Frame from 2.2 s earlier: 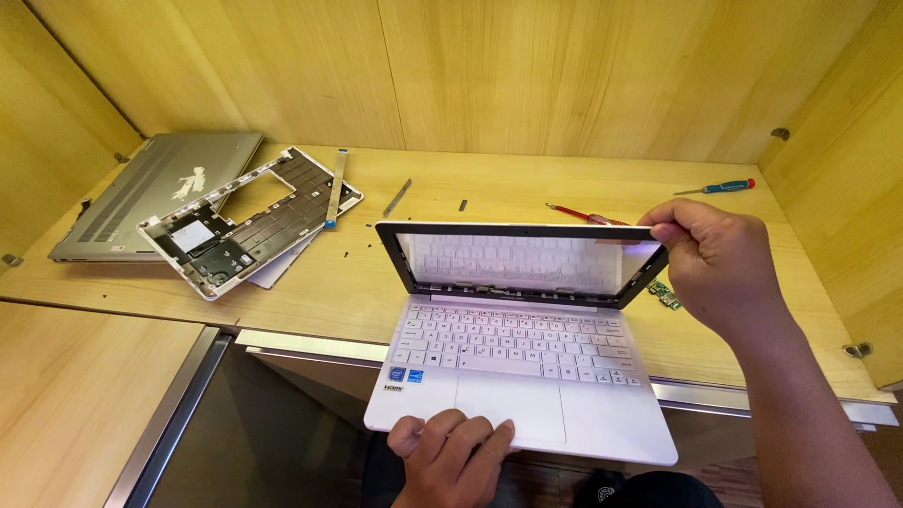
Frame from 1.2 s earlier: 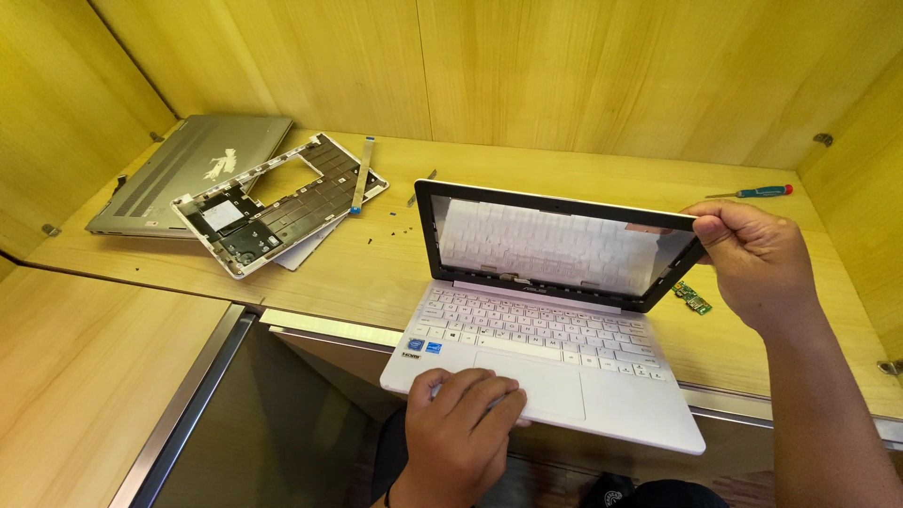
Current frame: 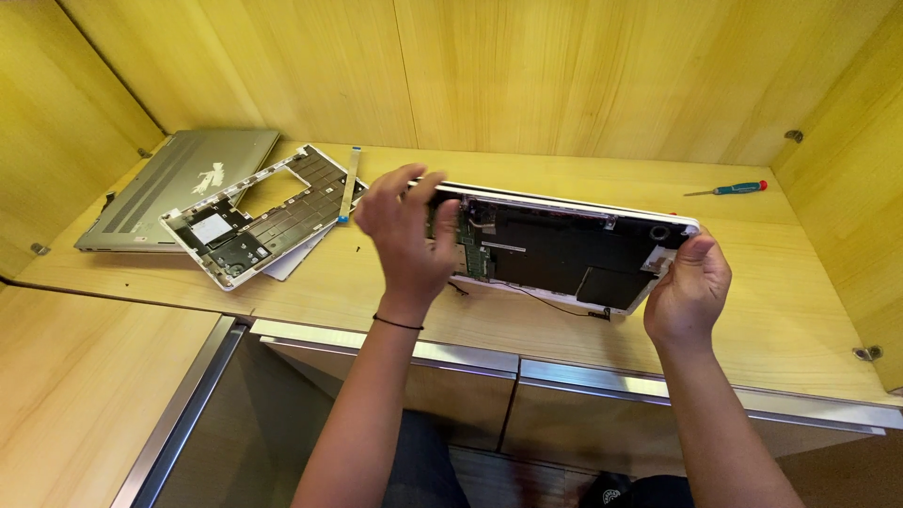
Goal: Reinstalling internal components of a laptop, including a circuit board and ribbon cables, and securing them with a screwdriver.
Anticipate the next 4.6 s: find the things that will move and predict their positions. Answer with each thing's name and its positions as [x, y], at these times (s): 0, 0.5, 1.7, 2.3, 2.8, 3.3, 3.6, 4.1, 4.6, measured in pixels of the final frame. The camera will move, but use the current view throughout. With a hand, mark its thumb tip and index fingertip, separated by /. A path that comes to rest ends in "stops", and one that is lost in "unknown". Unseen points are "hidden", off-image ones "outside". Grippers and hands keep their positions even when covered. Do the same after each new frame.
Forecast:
white laptop: [553, 251] [542, 237] [526, 228] [525, 230] [519, 229] [519, 244] [521, 251] [525, 274] [528, 283]
small green circuit board: hidden hidden [664, 293] [660, 304] [658, 303] [659, 297] [659, 299] [658, 303] [642, 320]
left hand: [454, 199]/[443, 177] [414, 230]/[428, 222] [413, 235]/[421, 221] [412, 238]/[419, 222] [413, 242]/[415, 219] [421, 260]/[421, 240] [422, 261]/[419, 241] [424, 270]/[430, 256] [452, 289]/[448, 260]
right hand: [709, 235]/[669, 229] [674, 245]/[654, 239] [670, 305]/[671, 287] [661, 314]/[671, 299] [668, 308]/[670, 298] [666, 306]/[668, 294] [663, 308]/[665, 294] [663, 310]/[663, 297] [648, 329]/[652, 321]

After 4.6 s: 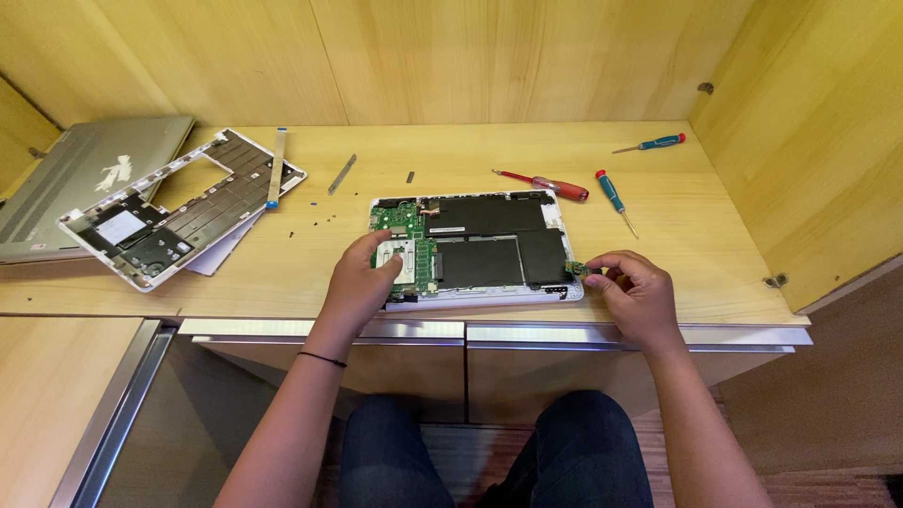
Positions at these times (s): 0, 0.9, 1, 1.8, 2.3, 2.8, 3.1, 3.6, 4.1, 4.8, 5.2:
small green circuit board: [580, 268] [566, 289] [568, 285] [589, 270] [600, 265] stops
left hand: [398, 262]/[391, 235] [526, 328]/[540, 304] [535, 328]/[551, 299] [542, 321]/[553, 292] [540, 337]/[551, 297] [540, 318]/[542, 306] [539, 315]/[540, 307] [537, 315]/[544, 295] [535, 316]/[545, 293] [535, 324]/[542, 290] [535, 325]/[542, 296]
right hand: [587, 277]/[590, 269] [579, 291]/[577, 287] [583, 286]/[580, 282] [594, 276]/[597, 268] [579, 300]/[561, 294] [577, 313]/[554, 278] [588, 310]/[562, 294] [576, 295]/[561, 296] [576, 298]/[561, 300] [581, 309]/[561, 289] [581, 310]/[552, 296]

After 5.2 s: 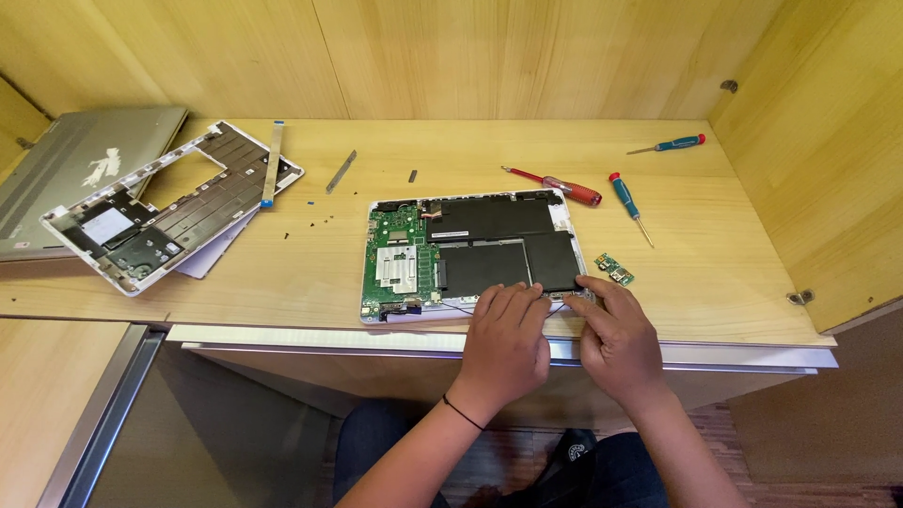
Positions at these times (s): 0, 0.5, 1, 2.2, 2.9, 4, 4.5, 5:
red-handled screwdriver: [557, 185] [557, 185] [583, 165] [663, 170] [673, 190] [680, 185] stops
left hand: [544, 332]/[553, 301] [551, 333]/[557, 301] [540, 356]/[555, 316] [347, 203]/[365, 194] [589, 201]/[602, 197] [594, 205]/[587, 180] [587, 194]/[580, 187] [586, 191]/[576, 188]
right hand: [593, 316]/[562, 301] [613, 237]/[594, 235] [599, 179]/[598, 165] [676, 190]/[686, 176] [688, 182]/[696, 173] [703, 177]/[713, 170] [704, 179]/[716, 172] [703, 181]/[720, 174]

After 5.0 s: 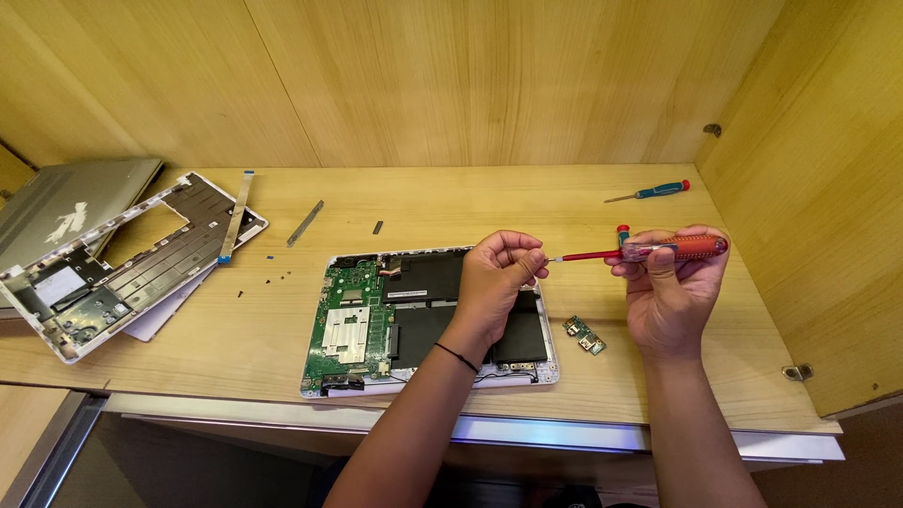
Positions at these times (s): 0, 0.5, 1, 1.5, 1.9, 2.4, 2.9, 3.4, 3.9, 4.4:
red-handled screwdriver: [645, 251] [649, 254] [626, 278] [575, 313] [571, 312] [542, 317] [524, 303] [520, 322] [532, 321] [534, 329]
tiny screw: [547, 260] [550, 260] [547, 323] [515, 366] [513, 366] hidden hidden hidden hidden hidden
left hand: [543, 251]/[535, 245] [550, 254]/[540, 243] [515, 397]/[522, 364] [497, 400]/[512, 381] [498, 398]/[513, 375] [498, 404]/[510, 384] [537, 320]/[522, 319] [525, 336]/[532, 325] [543, 353]/[537, 328] [552, 347]/[557, 335]
right hand: [666, 246]/[689, 235] [666, 250]/[694, 239] [625, 277]/[667, 228] [561, 319]/[590, 265] [556, 317]/[583, 264] [549, 307]/[535, 280] [574, 314]/[506, 304] [534, 332]/[536, 317] [535, 320]/[559, 315] [580, 326]/[561, 314]

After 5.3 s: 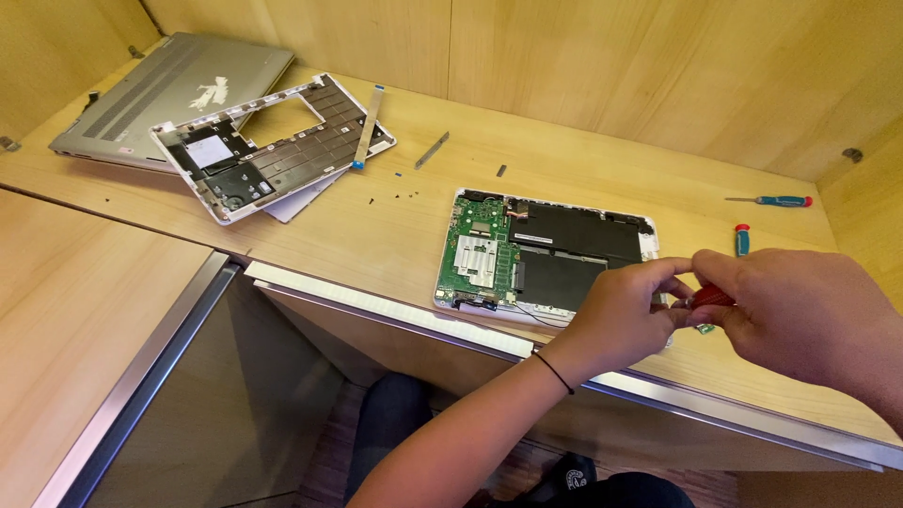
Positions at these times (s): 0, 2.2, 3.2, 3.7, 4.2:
red-handled screwdriver: [703, 299] outside outside stops
tiny screw: hidden hidden [553, 496] [566, 490] [569, 476]
left hand: [705, 317]/[709, 268] [422, 474]/[423, 463] [545, 490]/[544, 488] [559, 488]/[560, 486] [555, 474]/[569, 466]
right hand: [715, 307]/[724, 297] outside outside outside outside

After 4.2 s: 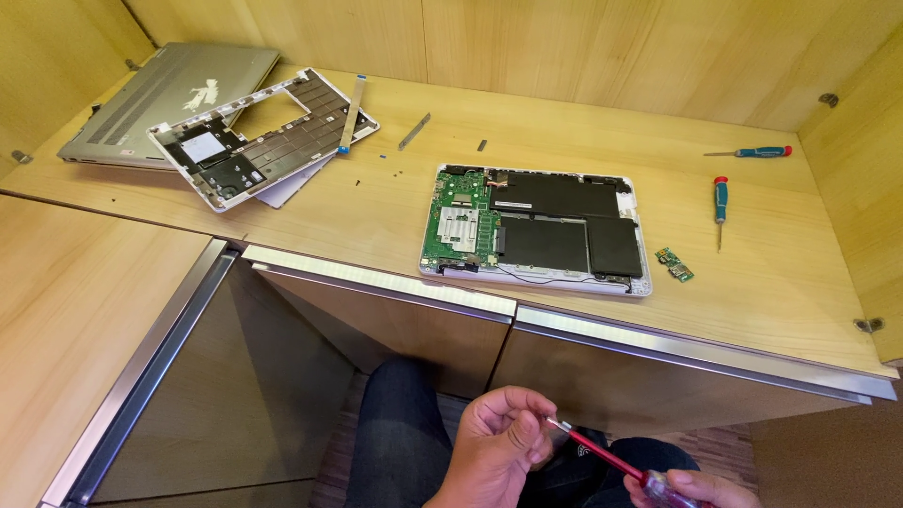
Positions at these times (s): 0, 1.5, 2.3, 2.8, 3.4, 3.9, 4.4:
red-handled screwdriver: [653, 483] [684, 250] [680, 247] [682, 249] [680, 249] [664, 240] [632, 233]
tiny screw: [549, 419] [611, 278] [607, 277] [607, 277] [607, 278] hidden hidden
left hand: [533, 416]/[550, 412] [577, 313]/[588, 293] [578, 314]/[589, 292] [577, 313]/[589, 291] [577, 314]/[594, 287] [576, 314]/[599, 288] [604, 275]/[616, 243]
right hand: [679, 473]/[636, 479] [676, 240]/[712, 218] [675, 235]/[709, 212] [675, 235]/[710, 214] [672, 237]/[706, 216] [649, 238]/[684, 203] [625, 215]/[650, 222]

